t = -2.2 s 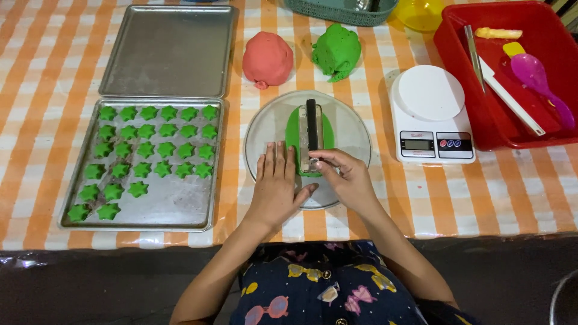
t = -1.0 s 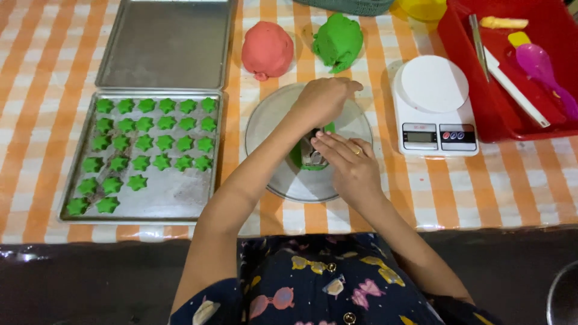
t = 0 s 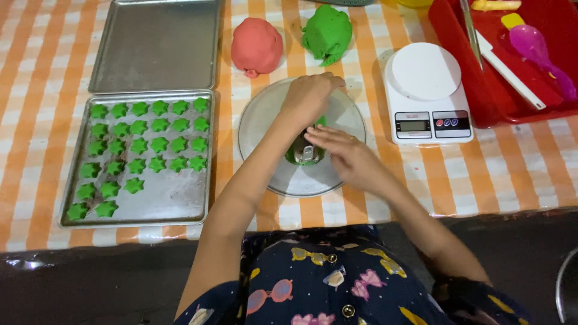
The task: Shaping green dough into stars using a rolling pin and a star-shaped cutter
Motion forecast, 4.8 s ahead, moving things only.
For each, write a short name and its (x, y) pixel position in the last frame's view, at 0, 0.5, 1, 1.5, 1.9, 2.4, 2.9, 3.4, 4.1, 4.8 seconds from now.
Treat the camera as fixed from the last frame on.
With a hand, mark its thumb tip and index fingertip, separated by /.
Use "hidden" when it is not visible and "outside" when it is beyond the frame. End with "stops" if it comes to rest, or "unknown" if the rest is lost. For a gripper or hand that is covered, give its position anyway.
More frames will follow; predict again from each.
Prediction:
green dough scrap: (322, 121) (323, 131) (324, 124) (327, 114) (330, 101) (333, 85) stops
left hand: (317, 95)/(336, 91) (316, 96)/(349, 72) (319, 96)/(353, 69) (318, 94)/(353, 67) (317, 92)/(344, 63) (316, 92)/(343, 67) (314, 94)/(342, 72) stops
right hand: (332, 153)/(304, 139) (320, 156)/(324, 116) (330, 121)/(334, 120) (322, 125)/(328, 114) (332, 85)/(337, 67) (317, 131)/(318, 122) (317, 128)/(319, 123) (319, 128)/(319, 121) (318, 126)/(324, 122) (323, 118)/(326, 114)

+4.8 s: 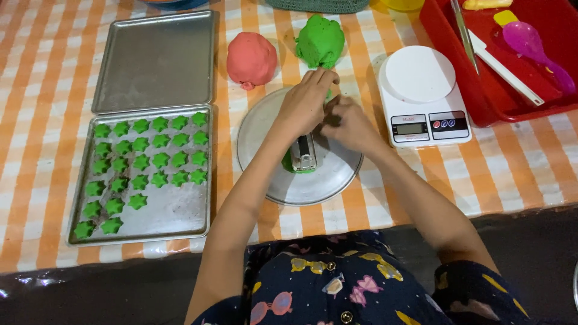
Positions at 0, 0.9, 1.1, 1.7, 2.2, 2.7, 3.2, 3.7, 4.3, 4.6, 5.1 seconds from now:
flattened green dough: (287, 161) (287, 161) (287, 161) (287, 161) (287, 161) (287, 161) (287, 161) (287, 161) (287, 161) (284, 147) (281, 144)
green dough scrap: (329, 94) hidden hidden hidden hidden (320, 3) (309, 36) (320, 32) stops
left hand: (311, 102)/(336, 85) (313, 98)/(334, 84) (316, 100)/(331, 86) (327, 88)/(335, 74) (324, 111)/(347, 98) (316, 108)/(339, 107) (324, 114)/(334, 115) (326, 113)/(340, 108) (282, 78)/(293, 58) (283, 120)/(287, 110) (259, 125)/(267, 115)
right hand: (319, 126)/(322, 122) (315, 122)/(320, 117) (328, 123)/(332, 123) (334, 116)/(326, 81) (301, 100)/(292, 88) (321, 4)/outside (301, 28)/(293, 13) (309, 156)/(302, 153) (299, 87)/(278, 79) (276, 101)/(262, 81) (284, 101)/(272, 98)

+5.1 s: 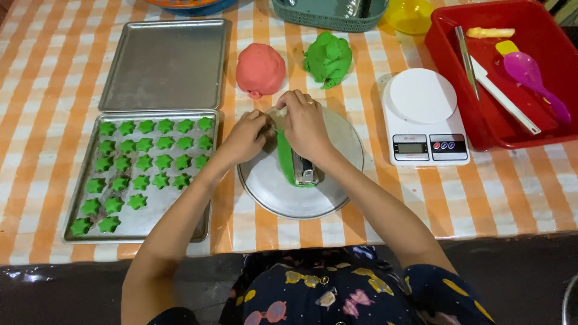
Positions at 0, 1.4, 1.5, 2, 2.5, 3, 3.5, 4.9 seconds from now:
metal star cutter with black handle: (304, 165) (305, 166) (304, 164) (306, 167) (307, 164) (305, 151) (303, 149) (363, 107)
flattened green dough: (284, 155) (304, 216) (308, 208) (341, 19) (339, 67) stops
left hand: (265, 136)/(272, 127) (295, 214)/(306, 212) (295, 189)/(308, 184) (334, 7)/outside (334, 54)/(346, 37) (317, 197)/(284, 154) (318, 203)/(285, 149) (289, 138)/(293, 117)
right hand: (291, 115)/(280, 111) (293, 114)/(283, 115) (292, 114)/(281, 115) (296, 116)/(284, 114) (290, 110)/(284, 116) (298, 133)/(297, 117) (324, 138)/(322, 127) (362, 99)/(366, 78)

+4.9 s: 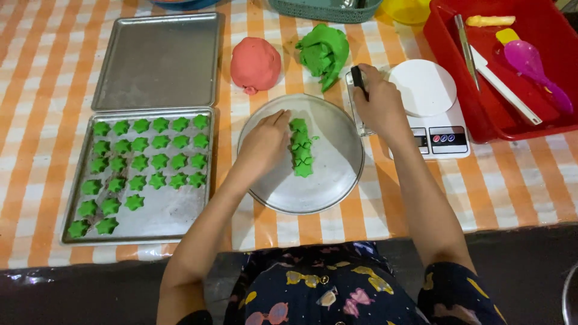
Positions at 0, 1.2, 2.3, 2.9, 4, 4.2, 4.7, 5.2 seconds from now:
green dough star: (298, 125) (302, 122) (295, 120) (297, 110) (294, 109) (298, 115) (297, 119) (294, 119)
left hand: (285, 133)/(288, 112) (297, 120)/(306, 110) (296, 122)/(302, 116) (294, 110)/(301, 100) (299, 114)/(296, 95) (298, 116)/(295, 101) (302, 122)/(298, 107) (298, 122)/(301, 108)
right hand: (358, 92)/(362, 70) (309, 128)/(304, 126) (304, 127)/(302, 128) (312, 113)/(306, 112) (315, 109)/(311, 105) (310, 117)/(308, 111) (305, 122)/(302, 121) (315, 114)/(308, 109)

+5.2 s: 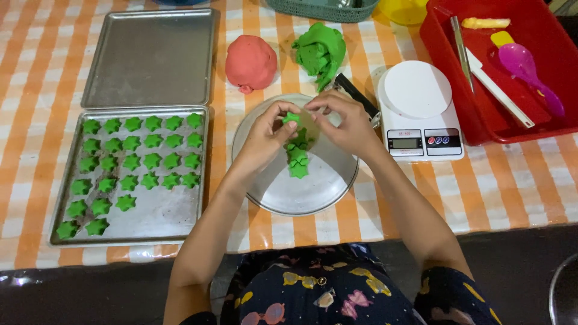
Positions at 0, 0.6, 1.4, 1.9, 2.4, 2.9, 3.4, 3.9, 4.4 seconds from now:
green dough star: (291, 118) (292, 120) (292, 118) (296, 122) (296, 121) (295, 119) (297, 121) (298, 120) (304, 118)
right hand: (313, 114)/(306, 109) (302, 125)/(298, 120) (303, 123)/(298, 118) (306, 123)/(304, 116) (303, 125)/(299, 120) (310, 119)/(305, 111) (304, 124)/(300, 122) (310, 120)/(307, 105) (306, 121)/(305, 111)

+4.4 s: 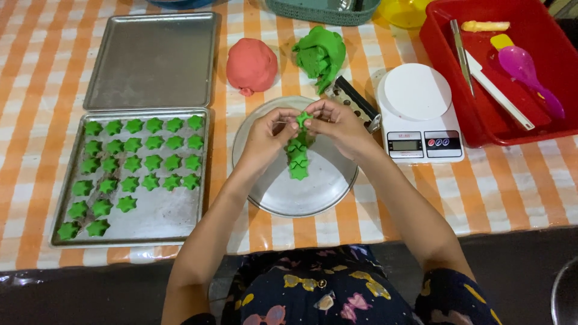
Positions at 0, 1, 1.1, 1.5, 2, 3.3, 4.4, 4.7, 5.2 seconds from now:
green dough star: (303, 120) (263, 157) (232, 177) (178, 198) (123, 220) hidden (124, 221) stops
green dough star: (298, 143) (298, 143) (298, 143) (298, 143) (298, 143) (298, 143) (298, 137) (297, 133) (294, 127)
left hand: (296, 124)/(300, 113) (260, 162)/(262, 148) (230, 186)/(228, 168) (121, 217)/(111, 208) (110, 227)/(111, 218) (147, 199)/(138, 186) (299, 136)/(304, 122) (297, 136)/(303, 122) (295, 123)/(299, 114)
right hand: (305, 123)/(305, 113) (313, 109)/(305, 110) (311, 111)/(305, 110) (309, 115)/(302, 113) (304, 120)/(298, 117) (320, 126)/(300, 120) (316, 135)/(308, 126) (314, 134)/(301, 125) (297, 143)/(294, 120)

